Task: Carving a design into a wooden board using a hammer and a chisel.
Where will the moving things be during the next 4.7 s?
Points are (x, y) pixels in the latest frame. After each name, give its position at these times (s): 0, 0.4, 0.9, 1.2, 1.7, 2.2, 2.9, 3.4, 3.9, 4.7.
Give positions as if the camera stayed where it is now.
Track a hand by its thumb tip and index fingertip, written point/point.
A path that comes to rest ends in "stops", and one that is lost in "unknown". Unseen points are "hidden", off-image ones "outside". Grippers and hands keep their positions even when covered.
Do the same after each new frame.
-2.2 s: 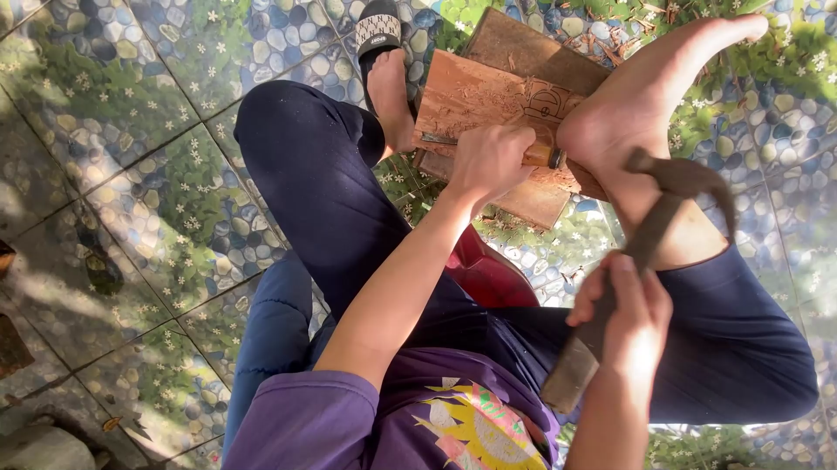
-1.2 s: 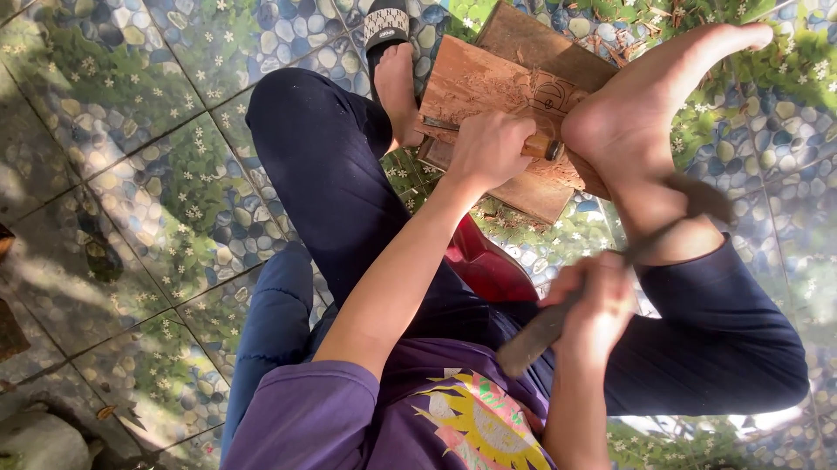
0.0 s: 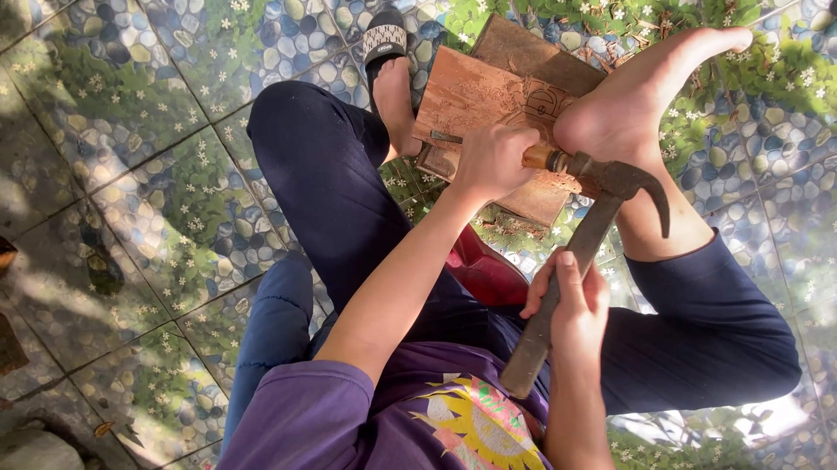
claw hammer with dark wooden handle: (583, 245) (595, 243) (734, 275) (623, 228) (709, 263) (639, 231) (665, 233) (567, 227) (562, 215) (586, 214)
chisel with orange wooden handle: (500, 149) (498, 146) (497, 138) (494, 130) (492, 131) (490, 132) (482, 131) (482, 131) (476, 125) (468, 119)
left hand: (527, 157)/(520, 161) (530, 155)/(522, 160) (535, 141)/(521, 151) (530, 138)/(521, 139) (523, 140)/(517, 144) (517, 137)/(514, 147) (511, 143)/(506, 145) (516, 144)/(510, 139) (501, 127)/(512, 137) (485, 124)/(490, 134)
right hand: (564, 255)/(545, 268) (580, 246)/(565, 264) (715, 276)/(687, 279) (614, 227)/(592, 239) (708, 251)/(674, 258) (630, 232)/(611, 247) (650, 240)/(624, 250) (546, 227)/(526, 261) (540, 220)/(532, 236) (563, 217)/(550, 237)

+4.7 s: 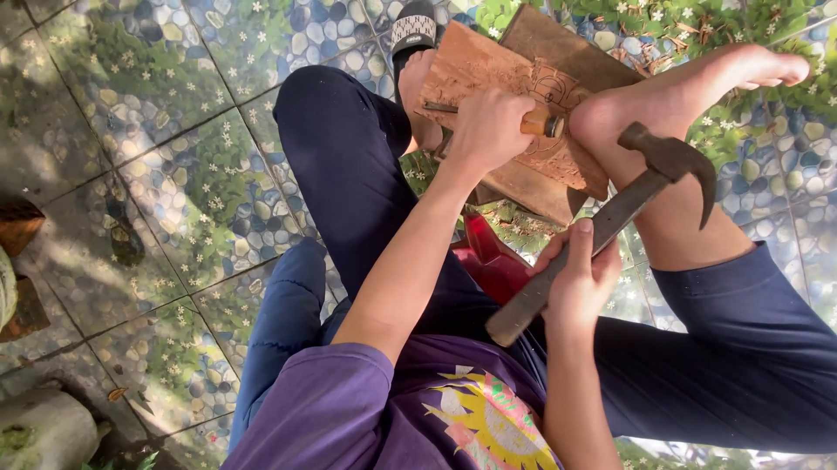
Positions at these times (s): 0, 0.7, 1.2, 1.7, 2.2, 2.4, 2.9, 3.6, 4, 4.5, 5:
claw hammer with dark wooden handle: (609, 219) (587, 220) (575, 215) (639, 251) (637, 261) (634, 262) (660, 273) (641, 272) (617, 266) stops
chisel with orange wooden handle: (493, 116) (484, 113) (477, 103) (474, 94) (478, 114) (475, 117) (519, 136) (517, 139) (516, 139) (508, 138) (505, 141)
left hand: (510, 122)/(515, 132) (507, 116)/(507, 131) (500, 102)/(504, 124) (533, 94)/(500, 115) (531, 179)/(558, 92) (505, 173)/(542, 91) (580, 182)/(568, 123) (556, 150)/(553, 142) (550, 148)/(547, 141) (543, 151)/(542, 142) (536, 156)/(535, 144)
right hand: (585, 221)/(570, 241) (560, 219)/(540, 247) (553, 211)/(537, 242) (614, 246)/(594, 262) (611, 258)/(594, 270) (612, 260)/(594, 271) (650, 263)/(626, 268) (630, 263)/(610, 267) (603, 260)/(584, 265) stops

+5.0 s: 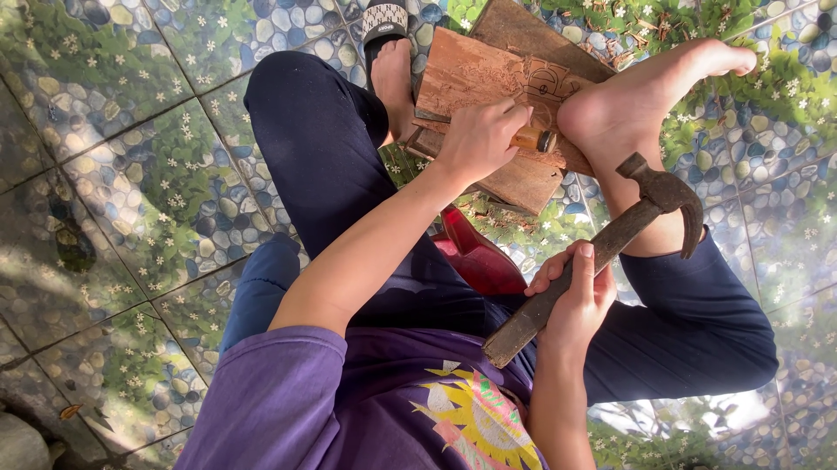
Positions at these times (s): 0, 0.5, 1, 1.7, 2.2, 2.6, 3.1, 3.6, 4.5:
claw hammer with dark wooden handle: (600, 249) (596, 243) (595, 222) (643, 232) (575, 222) (565, 231) (642, 263) (574, 232) (610, 248)
chisel with orange wooden handle: (485, 128) (492, 115) (490, 129) (490, 124) (485, 127) (488, 125) (478, 122) (495, 132) (502, 143)
left hand: (516, 142)/(516, 130) (521, 108)/(526, 116) (515, 134)/(512, 135) (517, 127)/(514, 130) (510, 145)/(508, 133) (507, 143)/(509, 127) (500, 141)/(502, 128) (512, 146)/(524, 146) (543, 173)/(546, 137)
right hand: (587, 246)/(567, 251) (577, 243)/(561, 253) (575, 223)/(559, 235) (624, 228)/(602, 240) (560, 221)/(546, 237) (549, 229)/(534, 248) (623, 245)/(590, 259) (555, 235)/(535, 240) (604, 244)/(583, 249)

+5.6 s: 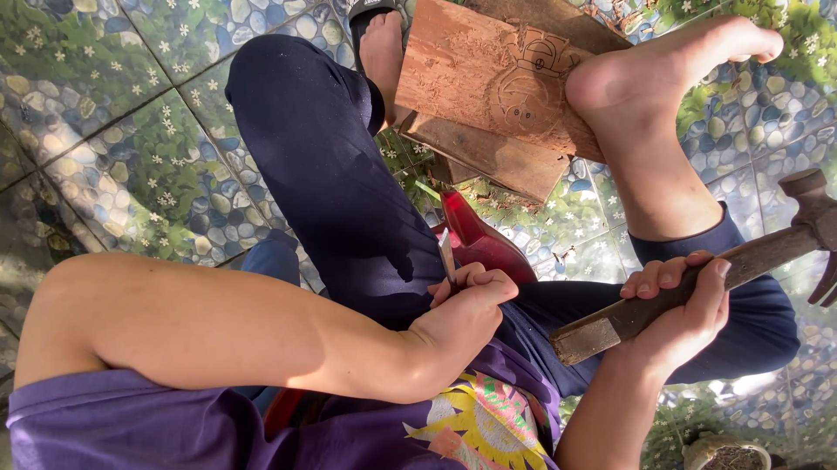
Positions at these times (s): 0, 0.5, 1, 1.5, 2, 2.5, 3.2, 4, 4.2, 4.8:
claw hammer with dark wooden handle: (713, 275) (710, 276) (708, 276) (689, 264) (679, 261) (684, 273) (686, 269) (614, 252) (631, 234) (652, 203)
chisel with orange wooden handle: (454, 281) (396, 296) (356, 234) (393, 276) (467, 245) (503, 133) (512, 130) (511, 120) (510, 111) (510, 107)
left hand: (453, 294)/(430, 303) (406, 331)/(398, 328) (390, 247)/(367, 252) (399, 304)/(375, 316) (504, 269)/(471, 275) (572, 147)/(558, 125) (562, 140)/(559, 142) (564, 144)/(561, 130) (560, 123)/(556, 114) (567, 125)/(562, 111)
right hand: (719, 263)/(691, 266) (725, 263)/(696, 267) (718, 262)/(689, 269) (701, 252)/(672, 259) (689, 244)/(667, 249) (712, 251)/(689, 253) (702, 249)/(680, 248) (599, 242)/(578, 254) (619, 224)/(595, 237) (638, 197)/(616, 213)

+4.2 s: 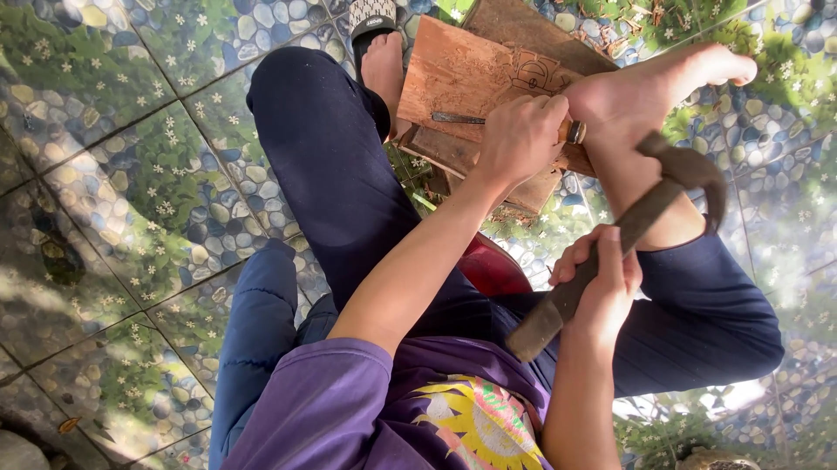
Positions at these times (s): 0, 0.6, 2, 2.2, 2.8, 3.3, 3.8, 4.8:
claw hammer with dark wooden handle: (621, 239) (641, 210) (654, 192) (650, 191) (638, 221) (631, 223) (572, 238) (572, 253)
chisel with orange wooden handle: (507, 124) (507, 121) (499, 140) (505, 141) (502, 141) (496, 139) (487, 131) (492, 144)
left hand: (554, 136)/(550, 128) (561, 138)/(556, 124) (545, 145)/(543, 149) (548, 151)/(541, 158) (546, 158)/(538, 155) (542, 157)/(532, 151) (533, 140)/(526, 146) (536, 154)/(529, 164)
right hand: (610, 230)/(588, 241) (628, 204)/(607, 218) (645, 190)/(622, 202) (639, 189)/(617, 203) (622, 221)/(597, 239) (612, 227)/(596, 236) (558, 226)/(544, 265) (556, 241)/(540, 275)

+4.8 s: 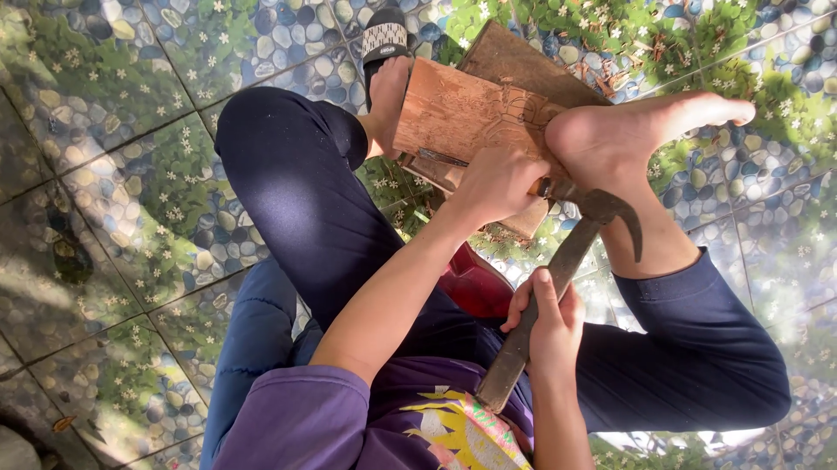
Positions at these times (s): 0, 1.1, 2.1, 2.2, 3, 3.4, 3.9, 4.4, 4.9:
claw hammer with dark wooden handle: (555, 281) (544, 277) (540, 267) (586, 275) (558, 278) (564, 273) (572, 279) (539, 245) (580, 237)
chisel with orange wooden handle: (487, 171) (470, 154) (465, 151) (475, 158) (472, 152) (474, 149) (472, 156) (455, 146) (537, 223)
left hand: (528, 183)/(521, 192) (508, 172)/(502, 185) (514, 172)/(503, 182) (536, 191)/(521, 177) (527, 180)/(520, 172) (506, 166)/(502, 177) (524, 183)/(539, 166) (501, 178)/(493, 176) (595, 232)/(566, 227)
right hand: (540, 268)/(524, 300) (528, 270)/(519, 294) (526, 262)/(514, 283) (562, 275)/(548, 289) (539, 269)/(528, 294) (550, 261)/(536, 283) (552, 275)/(539, 291) (529, 238)/(515, 255) (525, 255)/(556, 235)

